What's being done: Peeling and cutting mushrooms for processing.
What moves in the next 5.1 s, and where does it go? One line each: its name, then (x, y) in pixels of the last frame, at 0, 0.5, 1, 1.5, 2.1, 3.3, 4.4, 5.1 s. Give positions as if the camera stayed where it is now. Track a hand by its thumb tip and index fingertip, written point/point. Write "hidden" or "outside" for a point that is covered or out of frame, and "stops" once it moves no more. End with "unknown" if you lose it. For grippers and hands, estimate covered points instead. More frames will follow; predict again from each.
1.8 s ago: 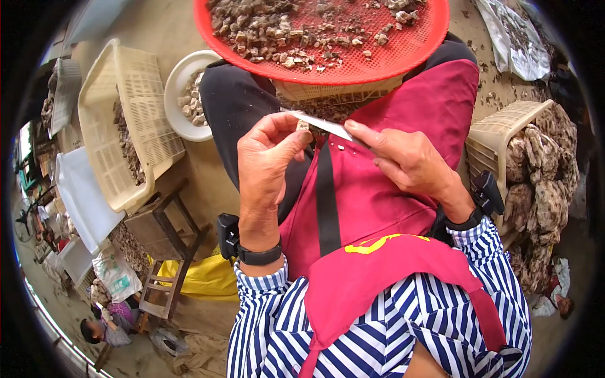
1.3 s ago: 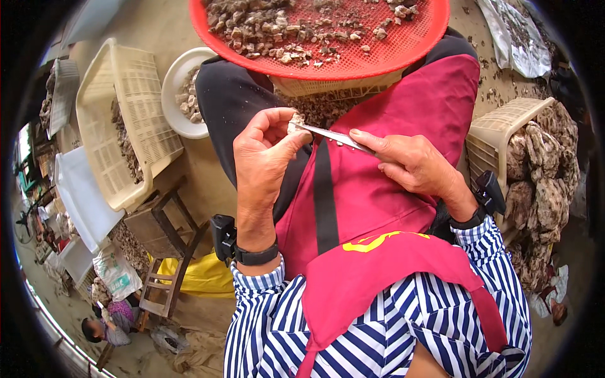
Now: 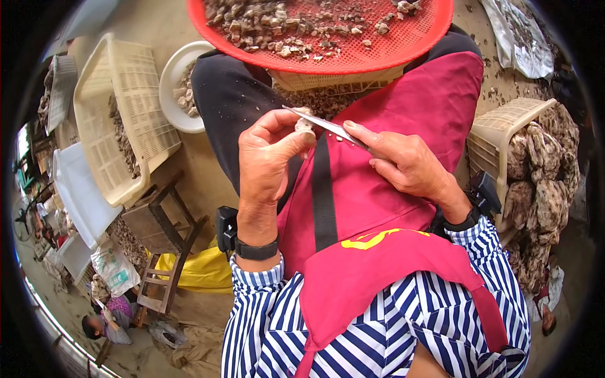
paring knife: (340, 131) (339, 132) (343, 139) (345, 127) (357, 111) (347, 133) (340, 130) (369, 102)
small whitish mushroom piece: (304, 124) (308, 122) (304, 122) (304, 123) (296, 116) (293, 114) (304, 119) (199, 105)
left hand: (310, 133)/(305, 112) (313, 132)/(310, 111) (311, 131)/(305, 111) (310, 132)/(305, 113) (307, 126)/(297, 110) (291, 122)/(282, 106) (306, 127)/(287, 101) (192, 115)/(188, 105)
right hand: (380, 162)/(352, 125) (376, 165)/(349, 124) (382, 167)/(352, 131) (379, 161)/(356, 128) (386, 145)/(369, 108) (380, 158)/(358, 126) (369, 158)/(347, 120) (392, 140)/(379, 95)

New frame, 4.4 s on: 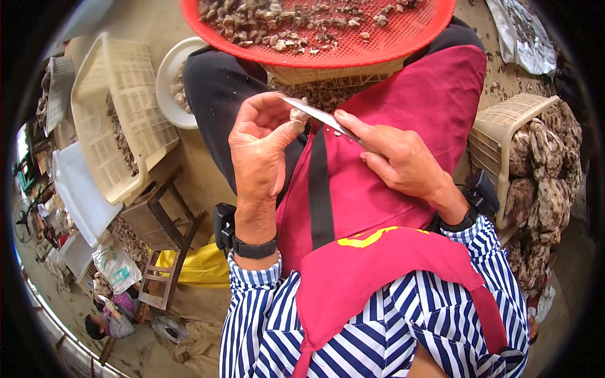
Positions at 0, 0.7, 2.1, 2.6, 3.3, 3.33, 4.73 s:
paring knife: (337, 125) (366, 96) (463, 56) (372, 71) (360, 79) (359, 80) (475, 65)
small whitish mushroom piece: (299, 114) (193, 102) hidden hidden hidden hidden hidden
tiny pale mushroom piece: hidden hidden (329, 15) (345, 43) (346, 73) (346, 74) hidden
left hand: (300, 123)/(281, 96) (185, 113)/(182, 102) (329, 18)/(327, 15) (349, 43)/(341, 37) (349, 68)/(344, 64) (348, 69)/(343, 64) (360, 24)/(356, 12)
right hand: (366, 154)/(343, 115) (390, 135)/(377, 88) (455, 90)/(460, 52) (392, 119)/(383, 57) (378, 121)/(369, 58) (378, 123)/(367, 61) (466, 96)/(474, 57)

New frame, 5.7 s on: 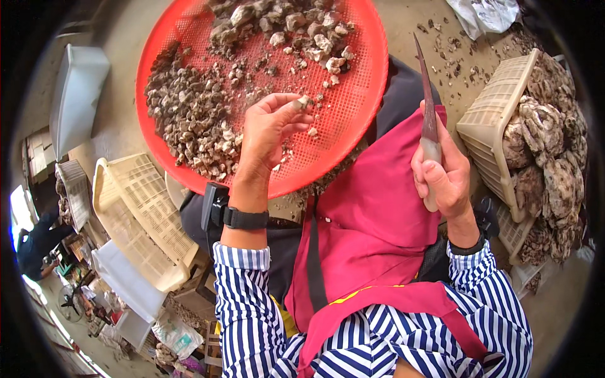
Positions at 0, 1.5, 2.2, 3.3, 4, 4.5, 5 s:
paring knife: (429, 115) (434, 117) (389, 156) (307, 242) (297, 239) stops
knobbly brown-white mushroom chunk: hidden (305, 109) (280, 171) (267, 235) (265, 239) stops
left hand: (298, 101)/(300, 97) (297, 123)/(294, 106) (277, 180)/(276, 158) (271, 246)/(264, 226) (268, 250)/(263, 229) (267, 251)/(264, 224) (265, 253)/(266, 225)
right hand: (428, 160)/(425, 108) (429, 156)/(425, 105) (390, 181)/(381, 128) (348, 249)/(310, 239) (334, 244)/(297, 232) (335, 244)/(300, 233) (340, 242)/(301, 231)

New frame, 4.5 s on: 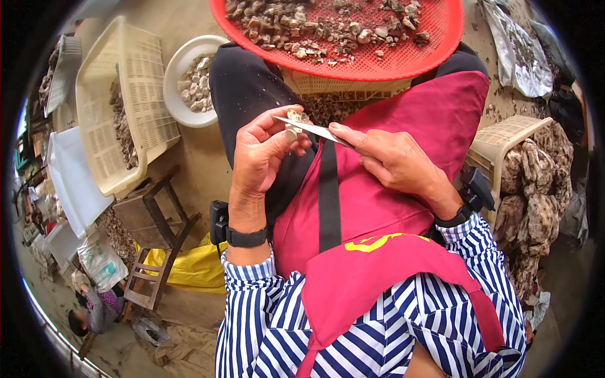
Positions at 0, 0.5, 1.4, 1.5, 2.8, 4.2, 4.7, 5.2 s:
paring knife: (328, 134) (333, 135) (338, 138) (339, 138) (344, 134) (338, 130) (342, 134) (339, 128)
left hand: (294, 131)/(297, 107) (292, 132)/(298, 110) (292, 127)/(294, 107) (291, 126)/(293, 107) (293, 116)/(286, 104) (286, 123)/(289, 108) (293, 123)/(297, 106) (302, 126)/(303, 111)
right hand: (367, 158)/(337, 129) (371, 160)/(341, 127) (376, 163)/(348, 129) (377, 163)/(350, 129) (373, 164)/(354, 128) (370, 160)/(348, 123) (376, 157)/(351, 129) (371, 150)/(347, 122)

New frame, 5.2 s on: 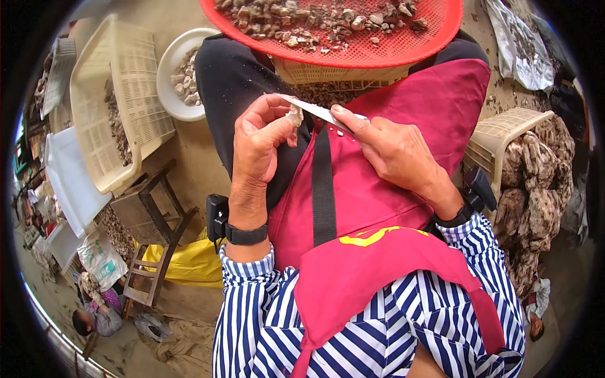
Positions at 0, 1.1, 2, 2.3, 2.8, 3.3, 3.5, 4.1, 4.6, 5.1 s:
paring knife: (332, 117) (333, 122) (329, 125) (329, 127) (312, 119) (315, 116) (313, 118) (315, 113) (324, 116) (323, 121)
knobbly brown-white mushroom chunk: (295, 115) (295, 113) (290, 115) (287, 109) (286, 113) (289, 108) (291, 107) (288, 102) (276, 93) (276, 99)
left hand: (294, 116)/(295, 101) (284, 113)/(294, 98) (276, 115)/(288, 100) (280, 110)/(289, 96) (275, 112)/(288, 101) (281, 109)/(286, 96) (288, 114)/(288, 99) (281, 113)/(282, 94) (278, 105)/(268, 84) (278, 111)/(269, 91)
right hand: (367, 140)/(341, 111) (367, 147)/(342, 115) (365, 149)/(338, 114) (366, 151)/(337, 117) (350, 147)/(322, 112) (351, 146)/(324, 108) (349, 147)/(323, 109) (350, 145)/(326, 108) (354, 147)/(332, 108) (354, 150)/(330, 112)

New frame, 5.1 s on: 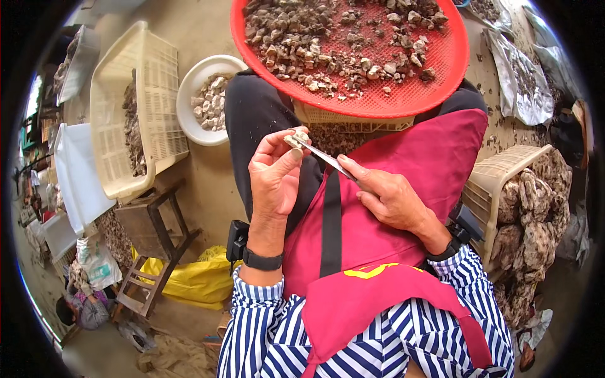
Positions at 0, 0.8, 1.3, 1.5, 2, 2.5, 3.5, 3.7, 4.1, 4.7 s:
paring knife: (337, 164) (336, 154) (330, 155) (337, 161) (340, 160) (341, 169) (342, 149) (347, 155) (341, 166) (345, 142)
knobbly brown-white mushroom chunk: (297, 141) (295, 144) (304, 148) (299, 147) (300, 149) (296, 143) (301, 145) (248, 137) (291, 143) (285, 147)
left hand: (298, 152)/(290, 132) (288, 153)/(292, 135) (294, 153)/(300, 137) (288, 146)/(295, 129) (297, 155)/(301, 136) (291, 149)/(291, 129) (294, 151)/(294, 130) (246, 145)/(243, 120) (288, 147)/(289, 124) (278, 151)/(286, 132)
right hand: (362, 192)/(344, 157) (364, 181)/(346, 146) (358, 186)/(340, 149) (364, 186)/(343, 151) (370, 182)/(348, 153) (371, 192)/(349, 163) (366, 180)/(353, 142) (369, 186)/(356, 148) (375, 190)/(352, 157) (369, 173)/(354, 136)

